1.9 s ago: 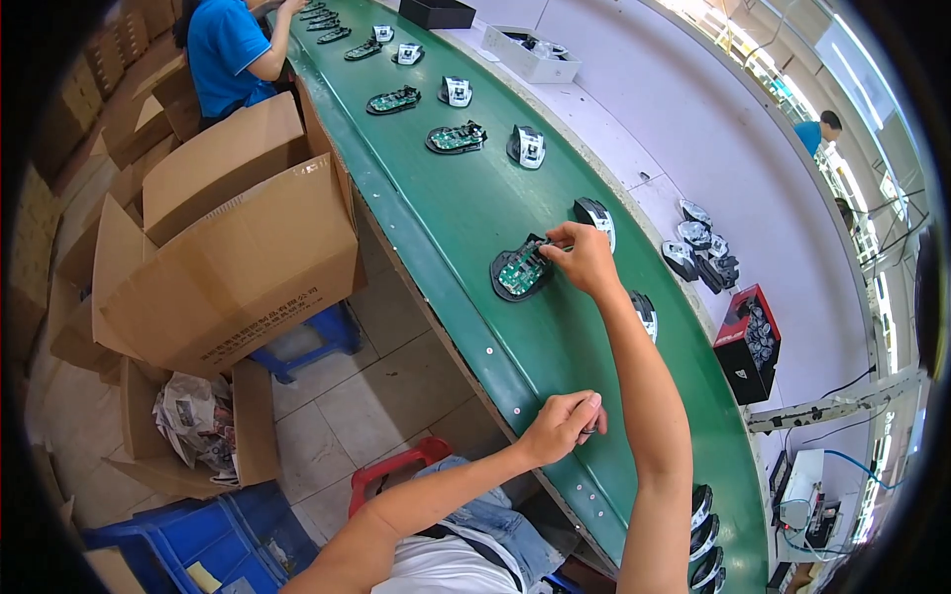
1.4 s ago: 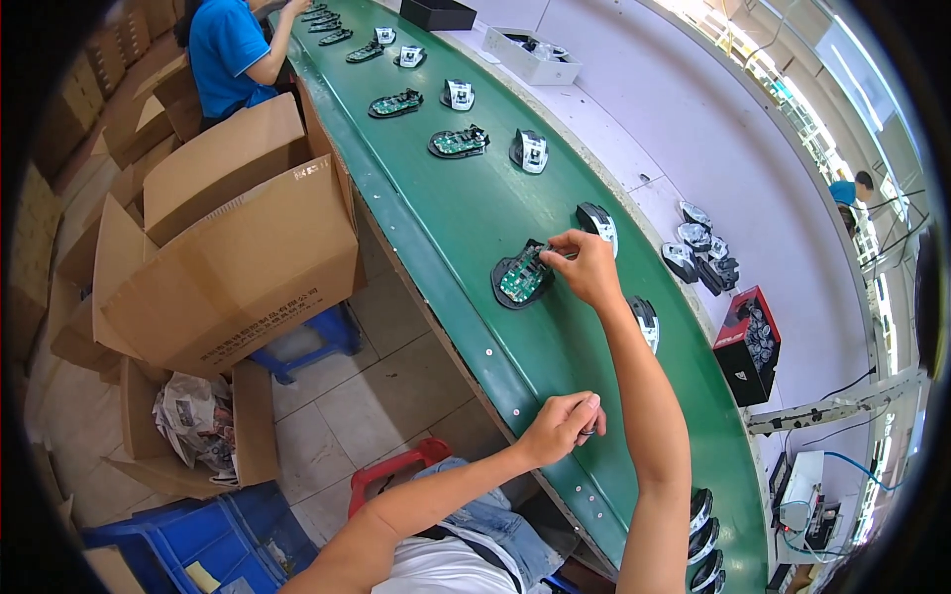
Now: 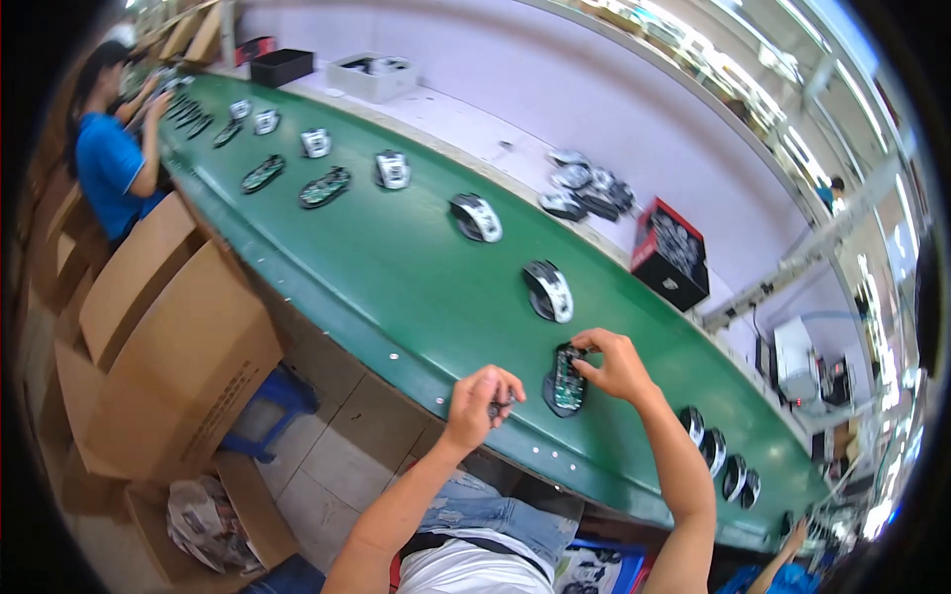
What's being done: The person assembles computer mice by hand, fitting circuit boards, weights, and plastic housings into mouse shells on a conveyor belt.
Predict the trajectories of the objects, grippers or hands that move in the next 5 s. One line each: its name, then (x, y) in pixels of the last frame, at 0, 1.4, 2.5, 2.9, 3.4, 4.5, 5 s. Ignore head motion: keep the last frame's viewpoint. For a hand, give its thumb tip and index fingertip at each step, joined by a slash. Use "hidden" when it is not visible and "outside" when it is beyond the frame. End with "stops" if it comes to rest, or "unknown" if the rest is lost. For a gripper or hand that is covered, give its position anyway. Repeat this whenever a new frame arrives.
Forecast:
mouse base with green circuit board: (566, 380) (620, 410) (620, 410) (620, 410) (631, 419) (631, 433) (637, 436)
black and silver mouse top shell: (548, 291) (648, 413) (623, 421) (633, 421) (632, 420) (634, 440) (646, 443)
dark scroll wheel: (574, 353) (636, 386) hidden hidden hidden hidden hidden
left hand: (487, 369)/(500, 398) (467, 360)/(478, 393) (477, 374)/(488, 410) stops
right hand: (577, 364)/(577, 344) (651, 406)/(659, 375) (632, 389)/(641, 373) (635, 402)/(641, 378) (631, 397)/(637, 373) (652, 395)/(649, 384) (662, 387)/(655, 379)

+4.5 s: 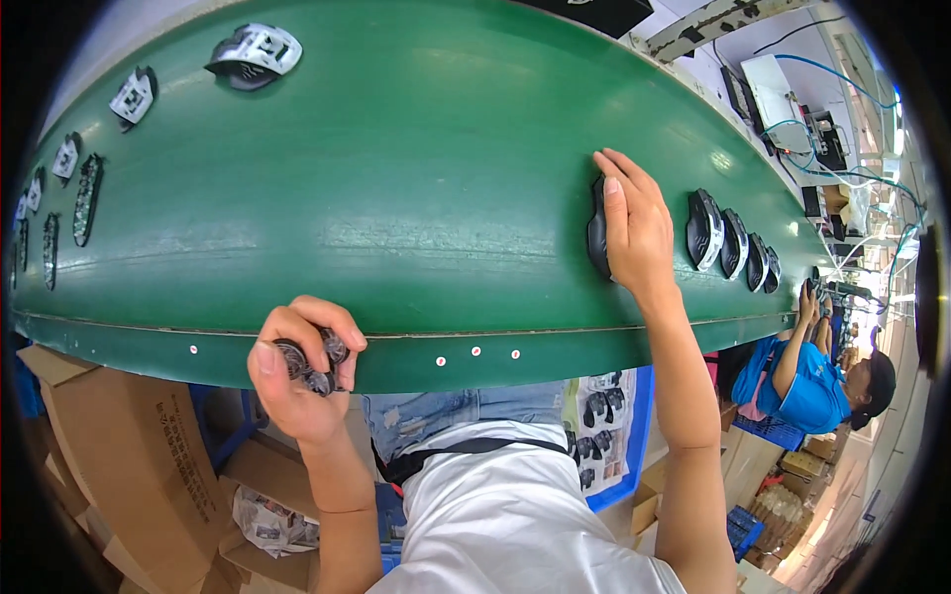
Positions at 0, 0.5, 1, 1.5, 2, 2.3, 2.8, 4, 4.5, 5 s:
black and silver mouse top shell: (605, 227) (622, 224) (648, 211) stops
mouse base with green circuit board: (86, 199) (86, 199) (86, 199) (86, 199) (86, 199) (86, 199) (86, 199) (426, 238) (573, 219) (583, 220)
handful of dark scroll wheels: (312, 359) (323, 354) (325, 348) (331, 344) (342, 314) (387, 304) hidden hidden (496, 206) (529, 202)
left hand: (248, 346)/(316, 359) (263, 336)/(327, 351) (264, 325)/(327, 346) (273, 312)/(330, 337) (290, 269)/(334, 313) (340, 244)/(392, 240) (232, 62)/(230, 51) (382, 228)/(347, 214) (530, 150)/(517, 189) (542, 117)/(547, 198)
right hand: (613, 181)/(602, 159) (627, 164)/(608, 147) (602, 156)/(605, 123) (608, 209)/(615, 167) (609, 205)/(633, 156) (393, 327)/(351, 271) (408, 252)/(391, 218) (428, 244)/(418, 195) (571, 178)/(565, 157) (549, 207)/(562, 165)

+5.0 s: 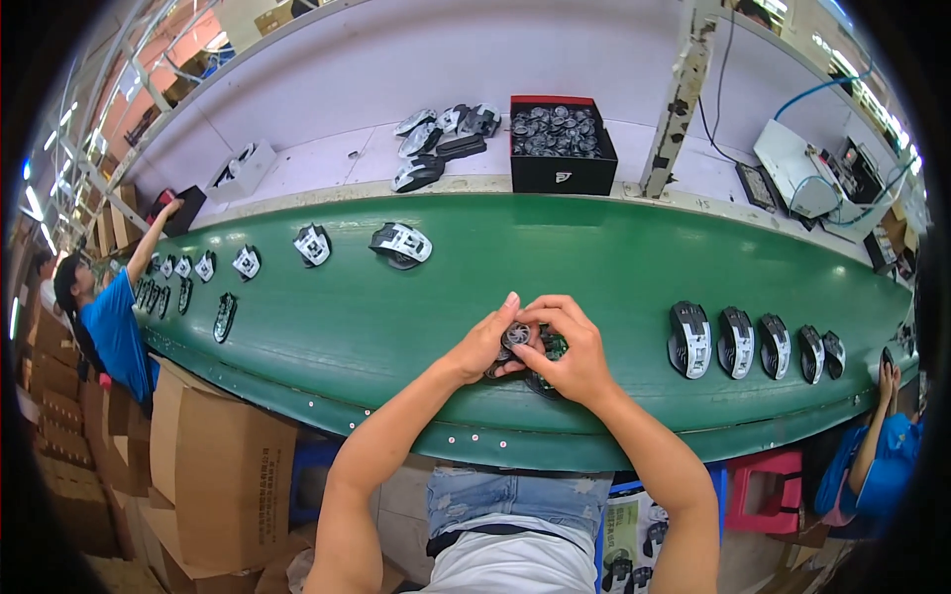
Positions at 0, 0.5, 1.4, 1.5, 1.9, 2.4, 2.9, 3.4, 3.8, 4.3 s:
black and silver mouse top shell: (401, 244) (401, 244) (401, 244) (401, 244) (401, 244) (416, 229) (659, 318) (576, 347) (588, 341) (593, 361)
handful of dark scroll wheels: (510, 346) (497, 316) hidden hidden hidden (494, 296) (499, 294) hidden hidden hidden
dark scroll wheel: (519, 334) (539, 312) (540, 325) (540, 329) (540, 329) (540, 329) (540, 329) hidden hidden hidden
left hand: (509, 289)/(529, 343) (523, 303)/(520, 308) (550, 364)/(542, 317) (554, 365)/(547, 317) (532, 331)/(516, 318) (501, 296)/(494, 294) (501, 291)/(497, 293) (505, 300)/(501, 302) (511, 298)/(507, 301) (521, 306)/(516, 310)
right hand: (519, 348)/(523, 319) (557, 328)/(551, 294) (568, 334)/(566, 316) (569, 339)/(564, 317) (496, 266)/(489, 241) (401, 231)/(402, 202) (689, 310)/(671, 259) (579, 349)/(589, 313) (582, 346)/(602, 305) (591, 322)/(591, 302)

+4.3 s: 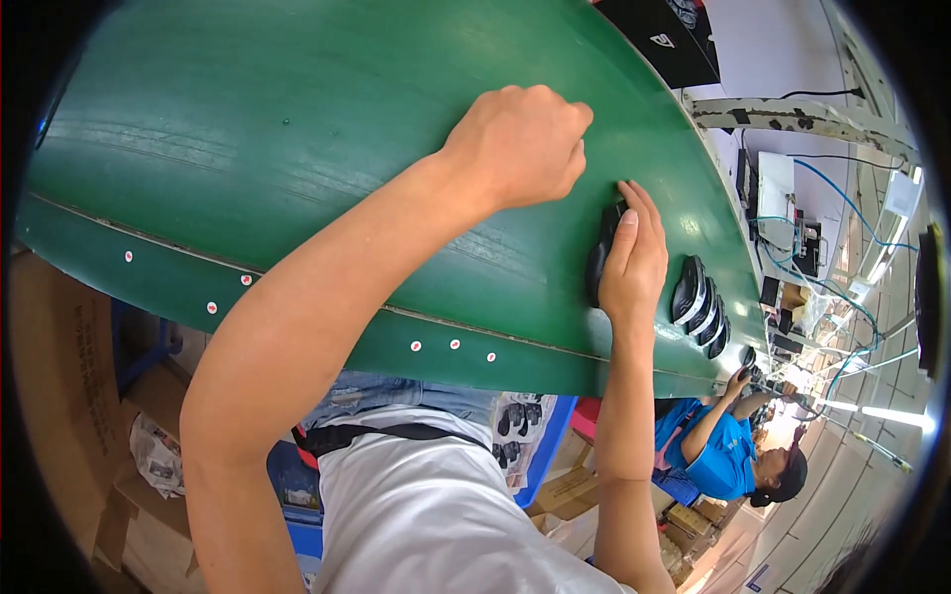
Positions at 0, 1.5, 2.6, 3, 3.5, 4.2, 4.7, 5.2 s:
black and silver mouse top shell: (608, 252) (699, 296) stops
mouse base with green circuit board: hidden hidden (500, 136) (619, 213) (631, 205) (619, 212) stops
dark scroll wheel: hidden (576, 166) (601, 125) (640, 161) (613, 153) (608, 165) stops
left hand: (562, 140)/(547, 140) (505, 39)/(500, 47) (478, 162)/(401, 106) (563, 210)/(534, 167) (553, 166)/(566, 131) (551, 183)/(585, 163) (550, 182)/(589, 162) (547, 186)/(584, 168)
right hand: (632, 210)/(628, 182) (543, 147)/(549, 130) (559, 112)/(573, 90) (602, 161)/(622, 131) (581, 163)/(605, 140) (591, 181)/(601, 152) (600, 174)/(609, 139) (593, 179)/(605, 159)

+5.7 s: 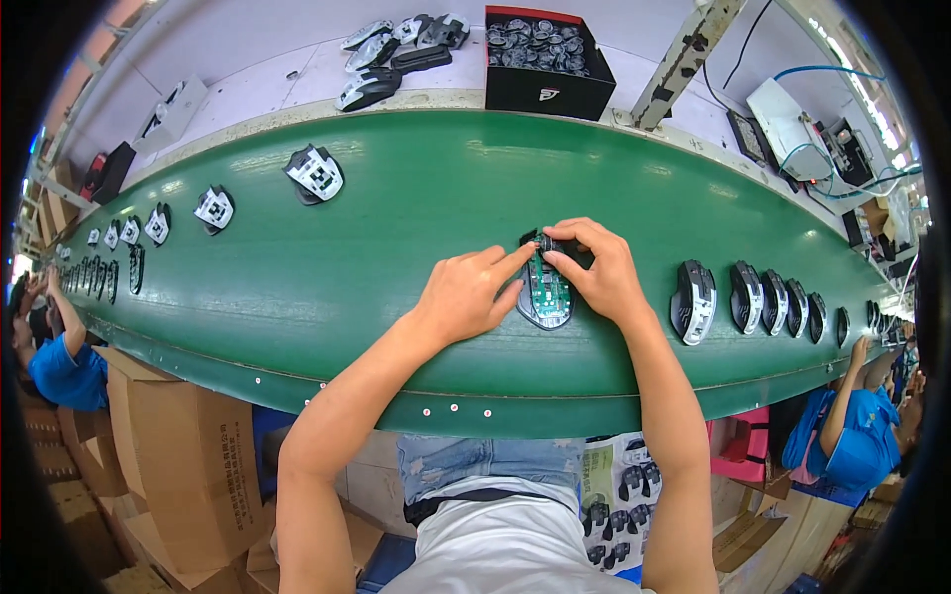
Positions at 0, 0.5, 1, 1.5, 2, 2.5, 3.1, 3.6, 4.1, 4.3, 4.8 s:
black and silver mouse top shell: (314, 174) (314, 174) (410, 227) (439, 289) (559, 268) (580, 285) (652, 287) hidden hidden hidden hidden
black and silver mouse top shell: (214, 208) (214, 208) (214, 208) (214, 208) (214, 208) (214, 208) (214, 208) (245, 204) (270, 174) (356, 191) (547, 285)
handful of dark scroll wheels: hidden hidden hidden hidden (353, 192) hidden hidden hidden hidden hidden (468, 270)
left hand: (515, 285)/(532, 246) (285, 182)/(254, 182) (380, 179)/(386, 190) (347, 172)/(358, 189) (364, 174)/(367, 189) (372, 172)/(366, 186) (369, 178)/(373, 171) (235, 197)/(218, 191) (254, 187)/(242, 183) (327, 205)/(309, 205) (480, 243)/(500, 226)
right hand: (551, 256)/(551, 230) (529, 258)/(530, 228) (427, 257)/(443, 188) (433, 311)/(422, 267) (546, 272)/(556, 226) (568, 238)/(572, 207) (645, 266)/(648, 240) (469, 295)/(468, 259) (454, 288)/(455, 255) (459, 286)/(461, 252) (500, 281)/(503, 239)

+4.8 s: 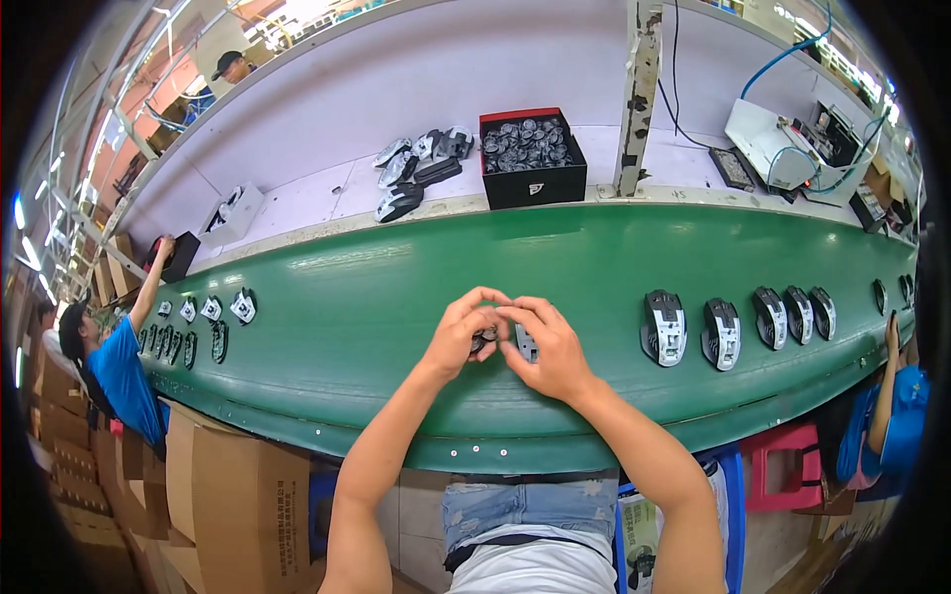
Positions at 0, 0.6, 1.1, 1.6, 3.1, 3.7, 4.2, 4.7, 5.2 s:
mouse base with green circuit board: (218, 342) (218, 342) (218, 342) (225, 350) (480, 371) (487, 373) (489, 373) (495, 371) (503, 373)
handful of dark scroll wheels: (483, 340) (503, 355) hidden hidden hidden hidden hidden hidden hidden
dark scroll wheel: hidden (519, 352) (491, 386) (494, 388) (512, 332) (518, 335) (520, 339) stops
left hand: (489, 316)/(506, 301) (506, 333)/(531, 308) (282, 306)/(276, 303) (250, 353)/(242, 359) (509, 383)/(492, 324) (513, 389)/(499, 328) (517, 389)/(503, 329) (522, 390)/(509, 330) (529, 391)/(515, 329)
right hand: (510, 346)/(505, 310) (513, 361)/(510, 336) (490, 398)/(482, 377) (490, 402)/(484, 381) (520, 341)/(513, 319) (533, 335)/(518, 325) (527, 344)/(524, 321) (527, 349)/(528, 325) (537, 348)/(531, 331)

